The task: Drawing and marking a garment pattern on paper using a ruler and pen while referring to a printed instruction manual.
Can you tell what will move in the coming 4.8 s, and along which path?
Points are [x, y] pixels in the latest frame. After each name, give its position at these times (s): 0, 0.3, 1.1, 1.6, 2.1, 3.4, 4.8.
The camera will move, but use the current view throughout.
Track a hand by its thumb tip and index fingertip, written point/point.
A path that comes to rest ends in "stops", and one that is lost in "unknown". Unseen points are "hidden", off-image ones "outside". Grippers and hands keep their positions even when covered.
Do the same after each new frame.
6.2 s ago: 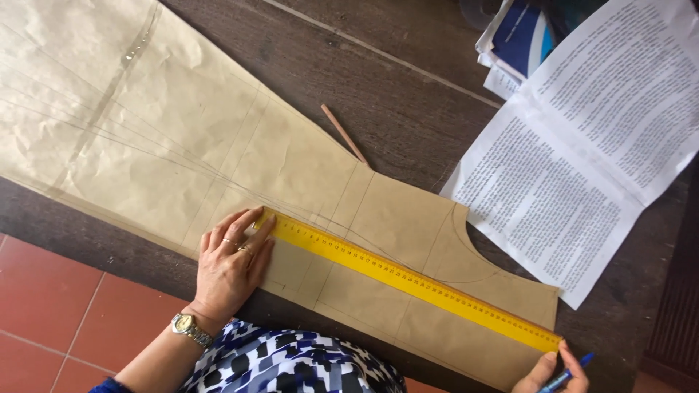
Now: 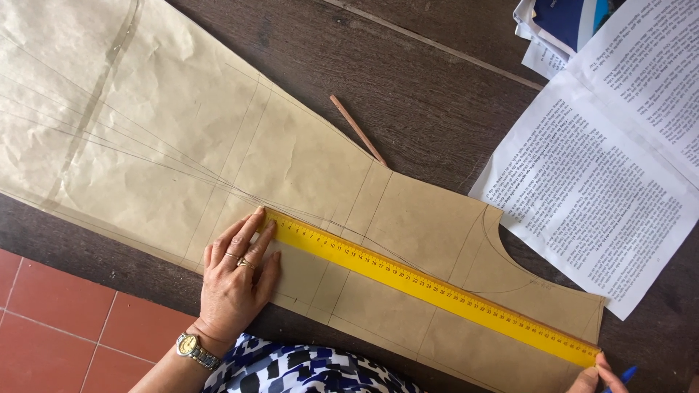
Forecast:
yellow ruler: [430, 289] [426, 287] [385, 267] [397, 271] [412, 281] [413, 282] [397, 270]
blue ballpoint pen: [619, 383] [607, 390] outside outside [393, 230] [301, 208] [293, 202]
left hand: [276, 254]/[274, 224] [279, 255]/[272, 221] [305, 317]/[331, 246] [322, 323]/[371, 262] [336, 291]/[381, 257] [326, 285]/[341, 259] [319, 323]/[326, 264]
right hand: [599, 358]/[603, 368] [593, 365]/[599, 368] [595, 363]/[597, 361] [606, 371]/[609, 368] [365, 222]/[351, 200] [277, 209]/[273, 206] [279, 207]/[275, 199]

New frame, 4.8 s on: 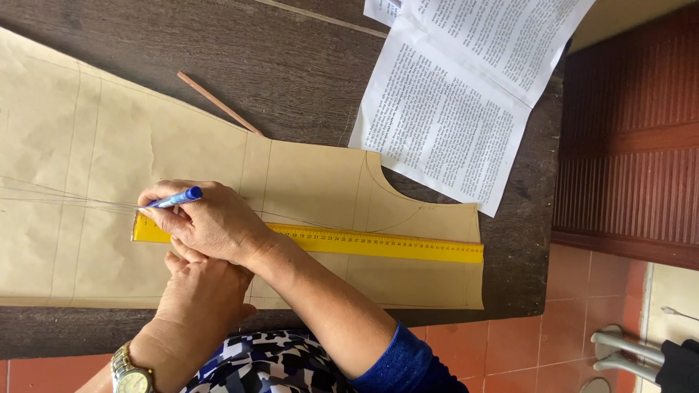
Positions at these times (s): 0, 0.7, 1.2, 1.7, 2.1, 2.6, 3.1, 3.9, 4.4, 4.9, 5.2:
blue ballpoint pen: [170, 200] [169, 200] [182, 200] [206, 201] [243, 204] [325, 212] [257, 208] [435, 231] [482, 238] [527, 246] [530, 247]
left hand: [247, 314]/[238, 256] [244, 313]/[232, 263] [244, 314]/[235, 254] [248, 315]/[229, 242] [250, 315]/[263, 243] [255, 317]/[279, 239] [250, 318]/[270, 238] [252, 319]/[278, 240] stops
right hand: [154, 209]/[148, 203] [154, 211]/[145, 205] [168, 212]/[156, 204] [188, 213]/[181, 207] [219, 215]/[218, 213] [299, 220]/[293, 226] [231, 217]/[227, 217] [408, 233]/[401, 233] [454, 238]/[448, 238] [501, 242]/[494, 243] [505, 244]/[498, 243]

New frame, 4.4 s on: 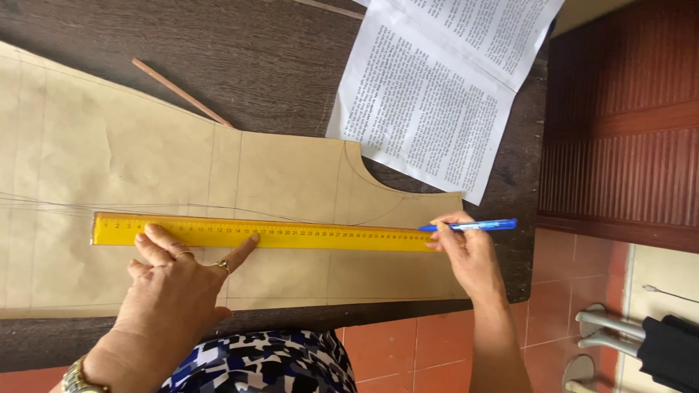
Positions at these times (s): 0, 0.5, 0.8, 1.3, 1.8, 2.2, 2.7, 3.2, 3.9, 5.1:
yellow ruler: [291, 236] [288, 235] [289, 235] [288, 234] [286, 235] [294, 233] [313, 235] [314, 233] [299, 233] [296, 263]
blue ballpoint pen: [467, 226] [512, 232] [515, 233] [479, 232] [376, 248] [380, 230] [219, 200] [139, 195] [338, 209] [458, 273]
left hand: [228, 318]/[256, 237] [228, 319]/[254, 236] [226, 318]/[254, 235] [228, 316]/[255, 234] [223, 315]/[253, 238] [233, 316]/[261, 232] [224, 266]/[251, 234] [249, 263]/[206, 236] [226, 281]/[264, 232] [143, 293]/[111, 259]
right hand: [439, 226]/[433, 227] [487, 229]/[479, 230] [491, 232]/[484, 231] [451, 227]/[445, 228] [350, 238]/[341, 231] [354, 229]/[346, 225] [182, 209]/[176, 206] [111, 205]/[99, 200] [308, 216]/[306, 218] [444, 261]/[456, 245]

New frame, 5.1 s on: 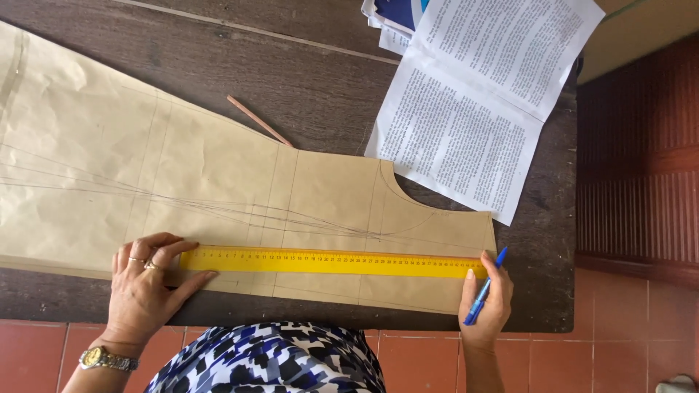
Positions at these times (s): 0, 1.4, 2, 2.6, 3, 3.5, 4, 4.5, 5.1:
yellow ruler: [333, 262] [332, 265] [332, 265] [332, 266] [335, 266] [336, 281] stops
left hand: [209, 276]/[191, 245] [212, 276]/[191, 248] [210, 277]/[191, 248] [219, 277]/[207, 246] [242, 278]/[243, 243] [245, 298]/[232, 272] [254, 313]/[246, 279] [251, 309]/[245, 280] [250, 307]/[250, 274]

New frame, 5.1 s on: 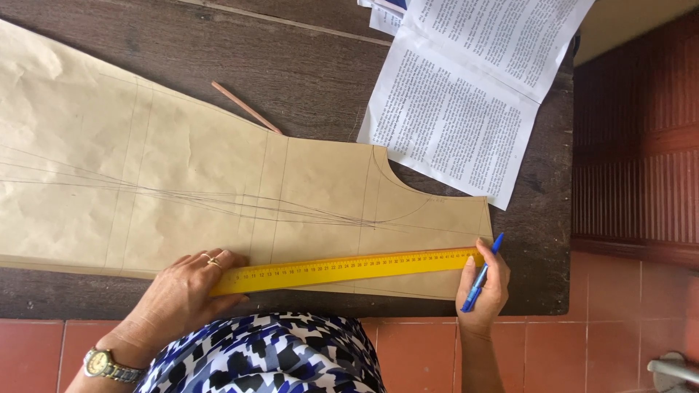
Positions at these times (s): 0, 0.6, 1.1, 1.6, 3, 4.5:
yellow ruler: [333, 270] [334, 245] [328, 241] [326, 239] [332, 229] [330, 226]
left hand: [245, 297]/[244, 264] [230, 250]/[232, 214] [176, 249]/[164, 227] [169, 247]/[171, 229] [183, 238]/[184, 216] [180, 237]/[188, 218]
right hand: [473, 261]/[479, 246] [466, 259]/[484, 246] [478, 261]/[488, 250] [480, 264]/[489, 251] [487, 257]/[492, 246] [490, 256]/[496, 244]

